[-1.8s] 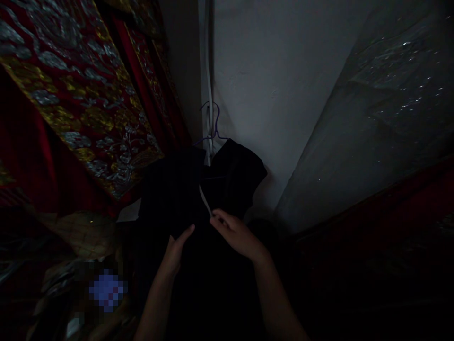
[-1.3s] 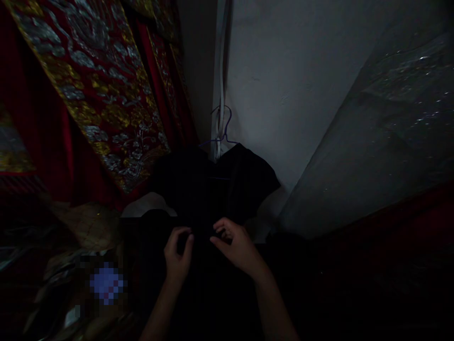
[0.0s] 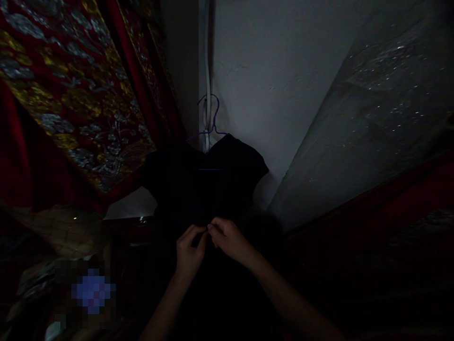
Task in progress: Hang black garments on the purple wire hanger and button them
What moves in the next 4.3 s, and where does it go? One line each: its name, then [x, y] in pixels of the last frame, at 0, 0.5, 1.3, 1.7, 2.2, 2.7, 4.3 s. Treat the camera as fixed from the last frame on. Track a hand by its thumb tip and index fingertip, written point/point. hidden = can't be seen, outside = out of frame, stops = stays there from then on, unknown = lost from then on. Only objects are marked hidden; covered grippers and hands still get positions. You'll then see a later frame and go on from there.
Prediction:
black short-sleeved garment: [204, 235] [203, 233] [200, 232] [197, 250] [209, 261] [197, 250] [214, 229]
left hand: [205, 232]/[208, 234] [214, 229]/[214, 232] [152, 142]/[154, 147] [157, 190]/[160, 191] [206, 195]/[209, 190] [182, 216]/[181, 217] [172, 149]/[174, 151]
right hand: [207, 227]/[211, 236] [217, 146]/[218, 156] [212, 187]/[213, 194] [215, 201]/[214, 208] [208, 208]/[206, 211] [225, 168]/[226, 175] unknown

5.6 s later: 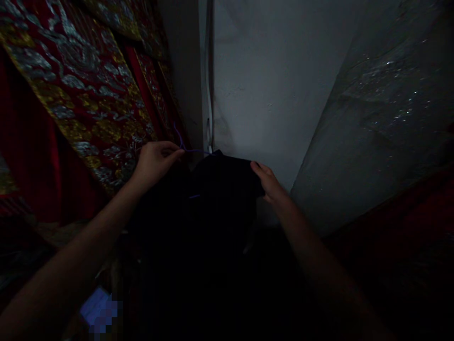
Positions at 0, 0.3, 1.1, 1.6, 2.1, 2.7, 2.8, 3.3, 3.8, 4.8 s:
black short-sleeved garment: [199, 246] [214, 237] [214, 244] [218, 244] [219, 249] [213, 249] [213, 249] [205, 248] [204, 257] [220, 266]
purple wire hanger: [188, 170] [212, 158] [210, 163] stops
left hand: [185, 152]/[183, 154] [201, 142]/[202, 141] [211, 216]/[212, 199] [214, 226]/[217, 221] [213, 237]/[215, 232] [210, 202]/[215, 193] [208, 181]/[210, 166] [167, 148]/[169, 150] [171, 198]/[174, 204] [209, 235]/[211, 236]
right hand: [250, 162]/[244, 166] [271, 148]/[261, 154] [267, 165]/[261, 165] [234, 218]/[236, 217] [215, 228]/[216, 237] [217, 164]/[218, 173] [217, 165]/[218, 175] [216, 193]/[218, 200] [223, 209]/[224, 217] [225, 181]/[221, 179]

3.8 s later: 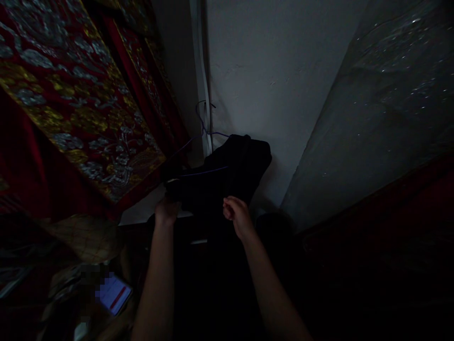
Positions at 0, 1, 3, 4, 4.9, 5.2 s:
black short-sleeved garment: [207, 244] [223, 252] [217, 232] [209, 234] [204, 237] [206, 240]
purple wire hanger: [207, 152] [207, 152] [207, 149] [227, 159] [210, 152] [210, 152]
left hand: [170, 189]/[174, 195] [211, 223]/[213, 224] [173, 147]/[173, 149] unknown
right hand: [224, 197]/[226, 205] [225, 169]/[220, 167] [277, 133]/[255, 151] [245, 179]/[251, 157] [209, 223]/[212, 239] [206, 231]/[208, 236]

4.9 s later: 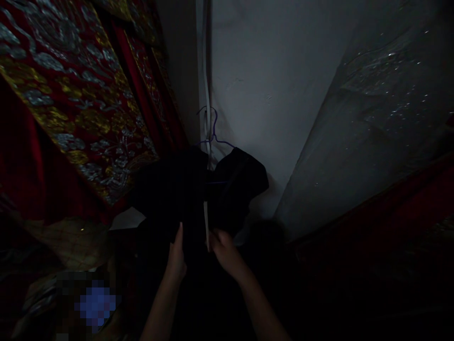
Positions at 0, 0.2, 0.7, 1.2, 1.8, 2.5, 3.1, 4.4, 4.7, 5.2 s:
black short-sleeved garment: [200, 244] [201, 247] [204, 245] [210, 242] [210, 241] [197, 247] [207, 267] [235, 258] [237, 258] [215, 256]
left hand: [184, 223]/[188, 224] [195, 228]/[190, 223] [185, 235]/[165, 229] [218, 239]/[218, 244] [210, 169]/[212, 160] [146, 192]/[146, 197] [181, 206]/[179, 212] [218, 223]/[218, 230] [229, 228]/[230, 226] [176, 206]/[173, 213]
right hand: [206, 230]/[208, 247] [202, 237]/[204, 242] [216, 250]/[222, 263] [220, 196]/[220, 207] [217, 158]/[217, 173] [214, 205]/[214, 218] [225, 214]/[227, 229] [230, 175]/[237, 185] [236, 178]/[242, 188] [250, 171]/[255, 181]

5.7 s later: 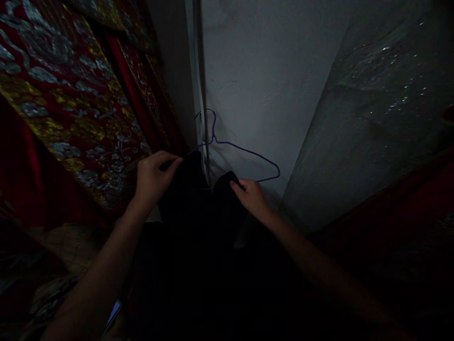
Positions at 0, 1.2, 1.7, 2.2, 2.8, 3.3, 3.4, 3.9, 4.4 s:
black short-sleeved garment: [202, 248] [220, 246] [214, 242] [234, 237] [188, 268] [208, 236] [211, 240] [213, 243] [211, 246]
purple wire hanger: [216, 161] [209, 161] [208, 162] [217, 146] [162, 202] [198, 149] [203, 160] stops
left hand: [181, 160]/[180, 163] [174, 154]/[178, 151] [175, 160]/[177, 162] [192, 149]/[198, 149] [169, 188]/[166, 190] [198, 201]/[203, 185] [202, 215]/[204, 206] [209, 235]/[190, 219] [209, 239]/[212, 241]
right hand: [230, 182]/[238, 195] [259, 152]/[253, 164] unknown

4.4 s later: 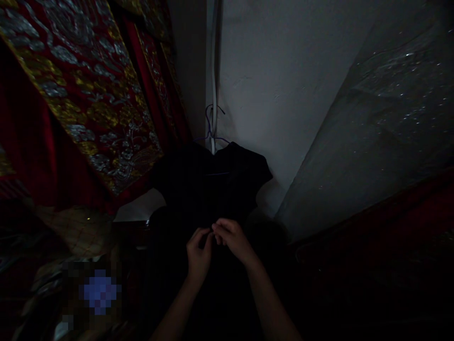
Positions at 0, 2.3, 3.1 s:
black short-sleeved garment: [213, 239] [209, 270] [197, 248]
left hand: [211, 233]/[214, 235] [206, 200]/[207, 202] unknown
right hand: [211, 226]/[215, 237] [201, 218]/[198, 209] [232, 171]/[231, 176]

